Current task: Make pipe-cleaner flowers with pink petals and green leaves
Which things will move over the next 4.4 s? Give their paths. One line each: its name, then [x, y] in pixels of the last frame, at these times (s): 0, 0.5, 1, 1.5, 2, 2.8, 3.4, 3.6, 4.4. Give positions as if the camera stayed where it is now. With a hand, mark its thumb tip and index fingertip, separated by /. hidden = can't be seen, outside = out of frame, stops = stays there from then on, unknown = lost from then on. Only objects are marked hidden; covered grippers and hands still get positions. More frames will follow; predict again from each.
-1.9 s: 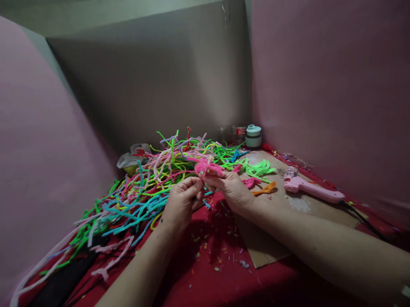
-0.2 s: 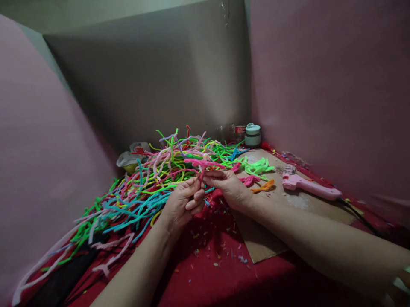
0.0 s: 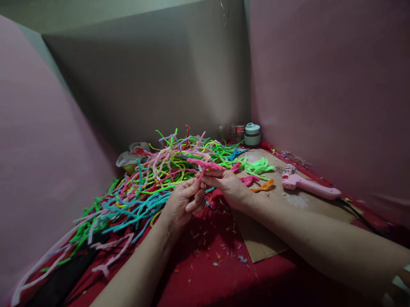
left hand: [201, 180]/[203, 189] [210, 186]/[205, 189] [205, 183]/[203, 191] [203, 182]/[205, 189] [210, 186]/[206, 190] [204, 180]/[204, 186] [209, 180]/[209, 185] [211, 183]/[208, 185] [208, 186]/[207, 187]
right hand: [203, 180]/[200, 179] [205, 178]/[204, 175] [205, 178]/[204, 182] [204, 178]/[203, 180] [206, 178]/[204, 179] [204, 177]/[200, 176] [209, 174]/[213, 179] [209, 175]/[212, 177] [209, 173]/[211, 174]

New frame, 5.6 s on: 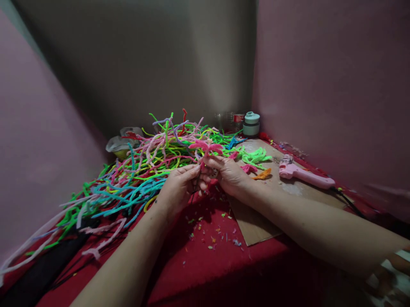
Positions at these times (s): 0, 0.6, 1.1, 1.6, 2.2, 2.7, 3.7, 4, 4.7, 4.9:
pink pipe-cleaner flower: [207, 149] [206, 147] [204, 150] [206, 149] [208, 145] [209, 143] [198, 145] [195, 147] [200, 156] [200, 154]
left hand: [204, 170]/[207, 172] [205, 174]/[208, 173] [206, 177]/[207, 177] [205, 168]/[204, 173] [204, 160]/[205, 167] [203, 161]/[204, 168] [195, 160]/[195, 170] [191, 160]/[193, 172] [199, 171]/[202, 177] [200, 170]/[198, 181]
right hand: [204, 160]/[205, 164] [206, 162]/[205, 163] [205, 166]/[202, 164] [204, 161]/[203, 163] [204, 159]/[202, 156] [202, 158]/[200, 156] [196, 163]/[196, 165] [192, 162]/[191, 163] [199, 164]/[201, 171] [199, 163]/[202, 172]

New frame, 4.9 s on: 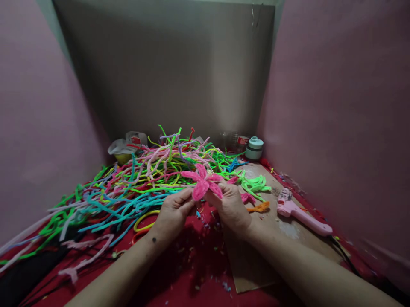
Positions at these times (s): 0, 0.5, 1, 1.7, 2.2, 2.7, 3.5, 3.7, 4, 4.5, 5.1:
right hand: [201, 192]/[202, 201] [200, 198]/[197, 195] [200, 194]/[200, 197] [200, 194]/[194, 189] [202, 193]/[197, 190] [198, 195]/[190, 195] [200, 199]/[193, 195] [202, 192]/[199, 193] [204, 193]/[201, 197] [201, 196]/[205, 204] [203, 200]/[202, 204]

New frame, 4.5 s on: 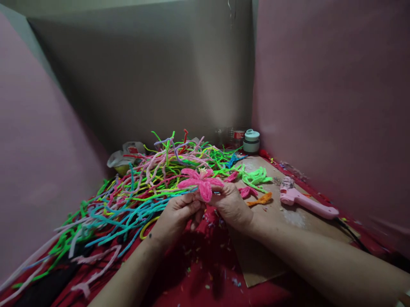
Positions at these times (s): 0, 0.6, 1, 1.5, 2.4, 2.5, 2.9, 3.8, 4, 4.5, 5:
left hand: [202, 202]/[202, 213] [195, 203]/[198, 214] [205, 199]/[204, 203] [199, 202]/[200, 205] [198, 196]/[197, 204] [198, 197]/[196, 205] [198, 196]/[198, 202] [197, 193]/[199, 201] [199, 194]/[202, 202] [200, 197]/[201, 204] [198, 198]/[200, 201]
right hand: [198, 196]/[203, 204] [199, 199]/[200, 204] [202, 191]/[200, 197] [199, 194]/[195, 195] [196, 196]/[191, 196] [197, 195]/[190, 197] [196, 197]/[198, 208] [199, 195]/[192, 194] [200, 193]/[197, 194] [200, 192]/[200, 198] [200, 192]/[201, 200]

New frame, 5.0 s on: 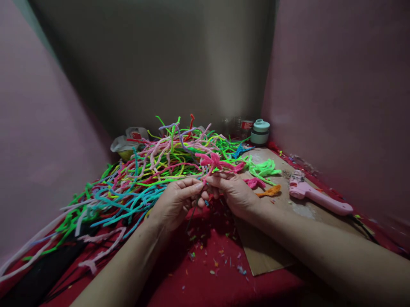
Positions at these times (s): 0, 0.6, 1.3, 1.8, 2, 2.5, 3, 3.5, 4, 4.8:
left hand: [205, 185]/[206, 189] [209, 189]/[208, 189] [206, 182]/[204, 189] [208, 184]/[206, 192] [207, 190]/[206, 193] [206, 185]/[204, 196] [206, 184]/[204, 197] [207, 184]/[207, 195] [211, 189]/[210, 193] [203, 186]/[207, 195]
right hand: [208, 179]/[208, 187] [209, 179]/[208, 184] [207, 179]/[201, 178] [207, 181]/[204, 180] [207, 182]/[203, 181] [207, 181]/[199, 183] [207, 182]/[201, 180] [207, 184]/[206, 185] [209, 179]/[211, 183] [207, 184]/[194, 186]

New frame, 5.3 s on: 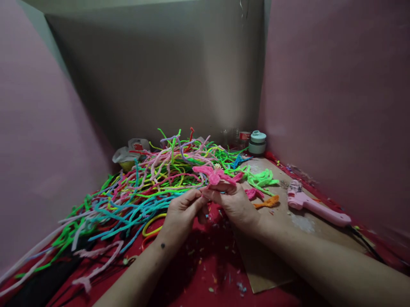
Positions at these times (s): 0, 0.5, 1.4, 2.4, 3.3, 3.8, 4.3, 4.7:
pink pipe-cleaner flower: [214, 175] [211, 172] [210, 172] [211, 179] [206, 185] [206, 187] [207, 179] [206, 179]
left hand: [211, 197]/[208, 208] [203, 198]/[203, 208] [203, 196]/[205, 200] [207, 197]/[209, 204] [207, 208]/[208, 210] [209, 210]/[209, 211] [214, 207]/[212, 210] [208, 199]/[216, 206]
right hand: [205, 192]/[201, 194] [205, 195]/[200, 193] [204, 191]/[196, 190] [207, 192]/[206, 200] [207, 195]/[204, 198] [207, 195]/[203, 198] [212, 186]/[206, 186] [214, 185]/[209, 187]

